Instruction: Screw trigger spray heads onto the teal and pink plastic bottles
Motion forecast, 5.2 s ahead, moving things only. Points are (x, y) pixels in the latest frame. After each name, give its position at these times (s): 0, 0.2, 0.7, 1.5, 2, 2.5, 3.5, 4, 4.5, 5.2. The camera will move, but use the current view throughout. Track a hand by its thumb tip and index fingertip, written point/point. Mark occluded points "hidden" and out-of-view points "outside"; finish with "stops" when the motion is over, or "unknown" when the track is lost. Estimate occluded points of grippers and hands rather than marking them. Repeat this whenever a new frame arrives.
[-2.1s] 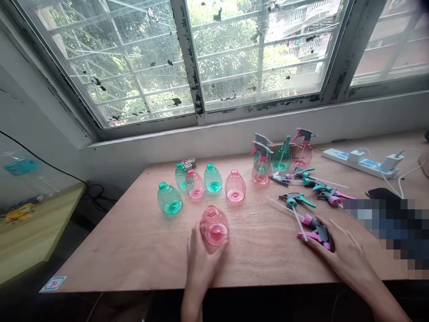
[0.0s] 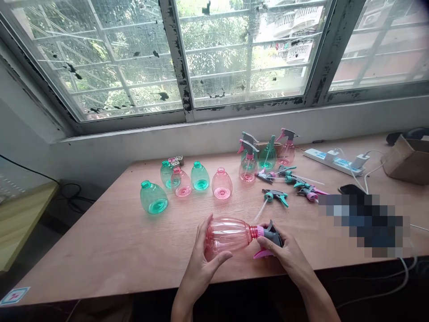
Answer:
pink plastic bottle: (229, 234) (231, 231) (227, 229) (229, 227) (220, 225) (227, 223) (224, 227) stops
pink and grey trigger spray head: (269, 239) (270, 239) (265, 242) (266, 240) (257, 240) (263, 237) (259, 239) stops
left hand: (228, 247)/(212, 214) (230, 249)/(210, 215) (226, 241)/(210, 216) (225, 239)/(211, 215) (211, 230)/(204, 219) (220, 237)/(207, 216) (219, 237)/(203, 214) (216, 236)/(204, 215) (221, 238)/(205, 217) (223, 241)/(207, 216)
right hand: (258, 237)/(258, 229) (259, 237)/(259, 232) (249, 239)/(249, 236) (251, 239)/(250, 232) (241, 242)/(241, 233) (248, 233)/(248, 231) (246, 237)/(246, 233) stops

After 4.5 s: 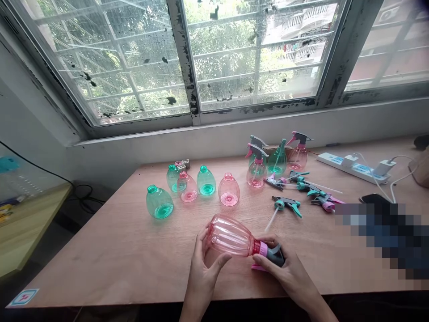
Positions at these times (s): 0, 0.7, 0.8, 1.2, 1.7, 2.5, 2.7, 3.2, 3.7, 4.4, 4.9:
right hand: (256, 255)/(254, 246) (257, 255)/(255, 248) (255, 258)/(253, 250) (257, 255)/(254, 246) (258, 253)/(255, 244) (263, 248)/(259, 242) (260, 253)/(256, 244) (258, 255)/(255, 244) (259, 253)/(256, 243) (260, 249)/(256, 240) (260, 249)/(258, 241)

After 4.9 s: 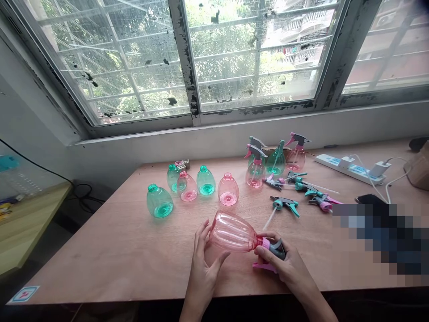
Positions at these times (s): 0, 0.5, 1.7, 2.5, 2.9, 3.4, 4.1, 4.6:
right hand: (258, 247)/(256, 239) (257, 249)/(254, 241) (255, 252)/(254, 248) (255, 255)/(254, 251) (255, 255)/(256, 251) (254, 256)/(256, 253) (257, 252)/(259, 248) (257, 251)/(258, 247)

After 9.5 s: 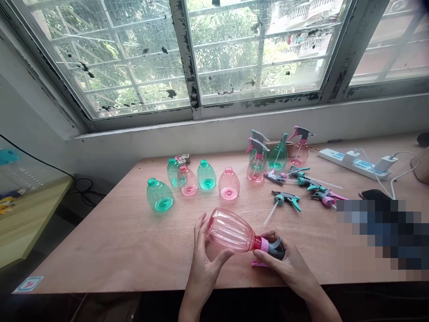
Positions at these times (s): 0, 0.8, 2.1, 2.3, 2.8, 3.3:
pink plastic bottle: (232, 231) (235, 229) (235, 229) (236, 230) (235, 233) (230, 270)
pink and grey trigger spray head: (273, 250) (275, 247) (274, 248) (275, 249) (275, 250) (289, 293)
left hand: (231, 246)/(211, 215) (231, 247)/(213, 218) (228, 244)/(214, 219) (231, 249)/(214, 219) (230, 251)/(216, 224) (195, 276)/(208, 237)
right hand: (257, 249)/(258, 244) (258, 247)/(260, 241) (258, 245)/(257, 240) (258, 246)/(258, 241) (259, 248)/(261, 247) (262, 290)/(267, 287)

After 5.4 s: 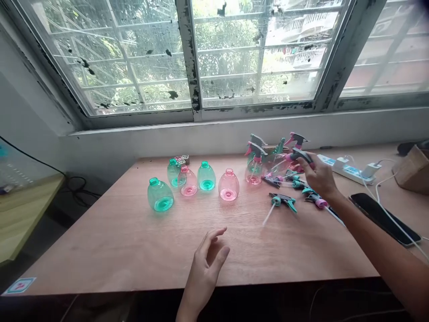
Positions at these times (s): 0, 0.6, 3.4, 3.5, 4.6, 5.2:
pink plastic bottle: (280, 166) (270, 167) stops
pink and grey trigger spray head: (299, 159) (277, 151) (272, 148) stops
teal plastic bottle: (160, 195) (160, 195) (159, 196) (172, 201) (223, 230) (226, 234)
teal and grey trigger spray head: (283, 201) (283, 201) (283, 201) (283, 201) (298, 220) (268, 237)
left hand: (226, 247)/(226, 231) (224, 242)/(227, 234) (163, 194)/(146, 185) (172, 205)/(159, 194) (217, 247)/(212, 222) (226, 243)/(201, 215)
right hand: (299, 159)/(297, 155) (274, 150)/(280, 145) unknown

